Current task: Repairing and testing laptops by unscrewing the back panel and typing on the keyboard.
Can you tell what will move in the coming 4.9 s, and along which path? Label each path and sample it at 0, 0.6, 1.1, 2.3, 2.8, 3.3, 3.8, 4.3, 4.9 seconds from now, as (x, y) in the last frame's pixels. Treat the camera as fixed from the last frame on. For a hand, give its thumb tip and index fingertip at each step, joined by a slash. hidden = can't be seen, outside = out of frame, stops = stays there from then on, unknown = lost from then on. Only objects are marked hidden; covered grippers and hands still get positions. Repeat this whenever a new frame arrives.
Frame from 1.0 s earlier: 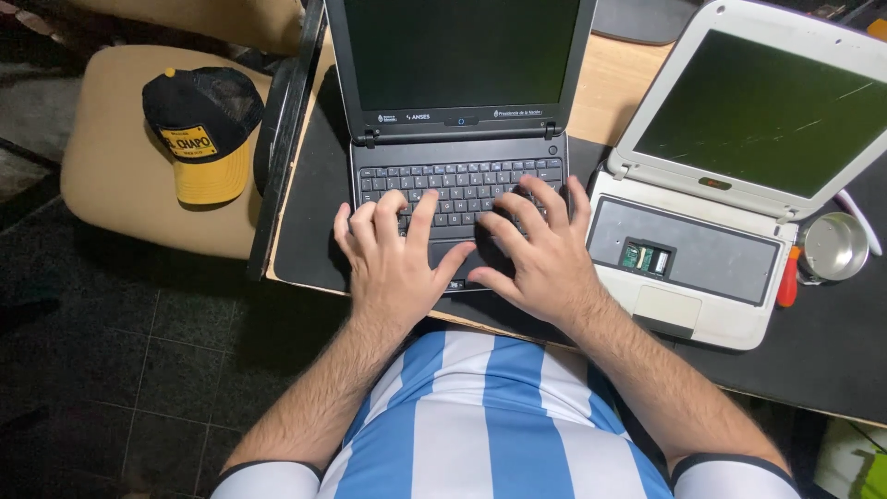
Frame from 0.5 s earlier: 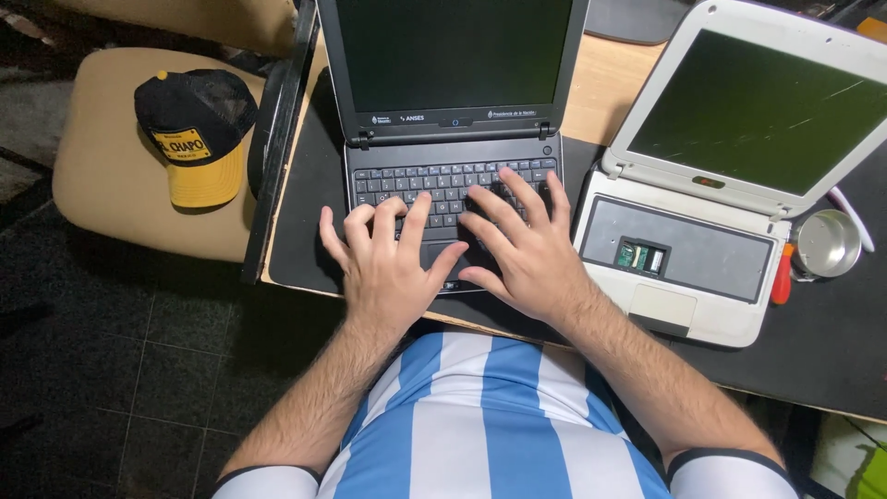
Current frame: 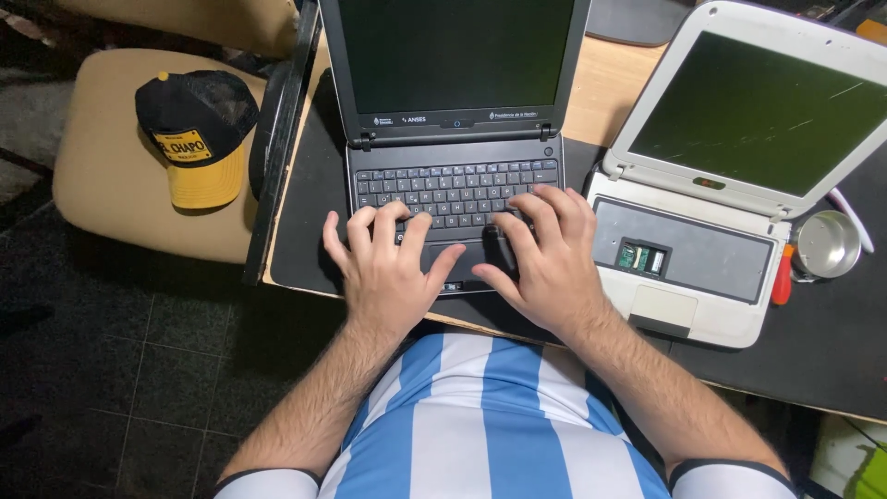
netbook with black keyboard and white lid with orange star sticker: (456, 144) (456, 144) (459, 123) (462, 214) (477, 197) (477, 197) (471, 202) (477, 185) (576, 159)
white netbook with dark grey lid and missing keyboard: (712, 182) (712, 182) (712, 182) (712, 182) (712, 182) (713, 218) (687, 260) (670, 253) (783, 220)
left hand: (459, 248)/(428, 224) (441, 215)/(430, 224) (308, 38)/outside (386, 299)/(380, 249) (590, 207)/(602, 140) (612, 161)/(620, 142) (525, 301)/(537, 211) (498, 297)/(540, 211) (653, 201)/(631, 215)
right hand: (473, 268)/(497, 221) (482, 282)/(514, 212) (466, 294)/(455, 236) (550, 291)/(544, 280) (714, 195)/(737, 161) (847, 128)/outside (680, 333)/(693, 306) (641, 324)/(676, 276) (845, 343)/(878, 255)

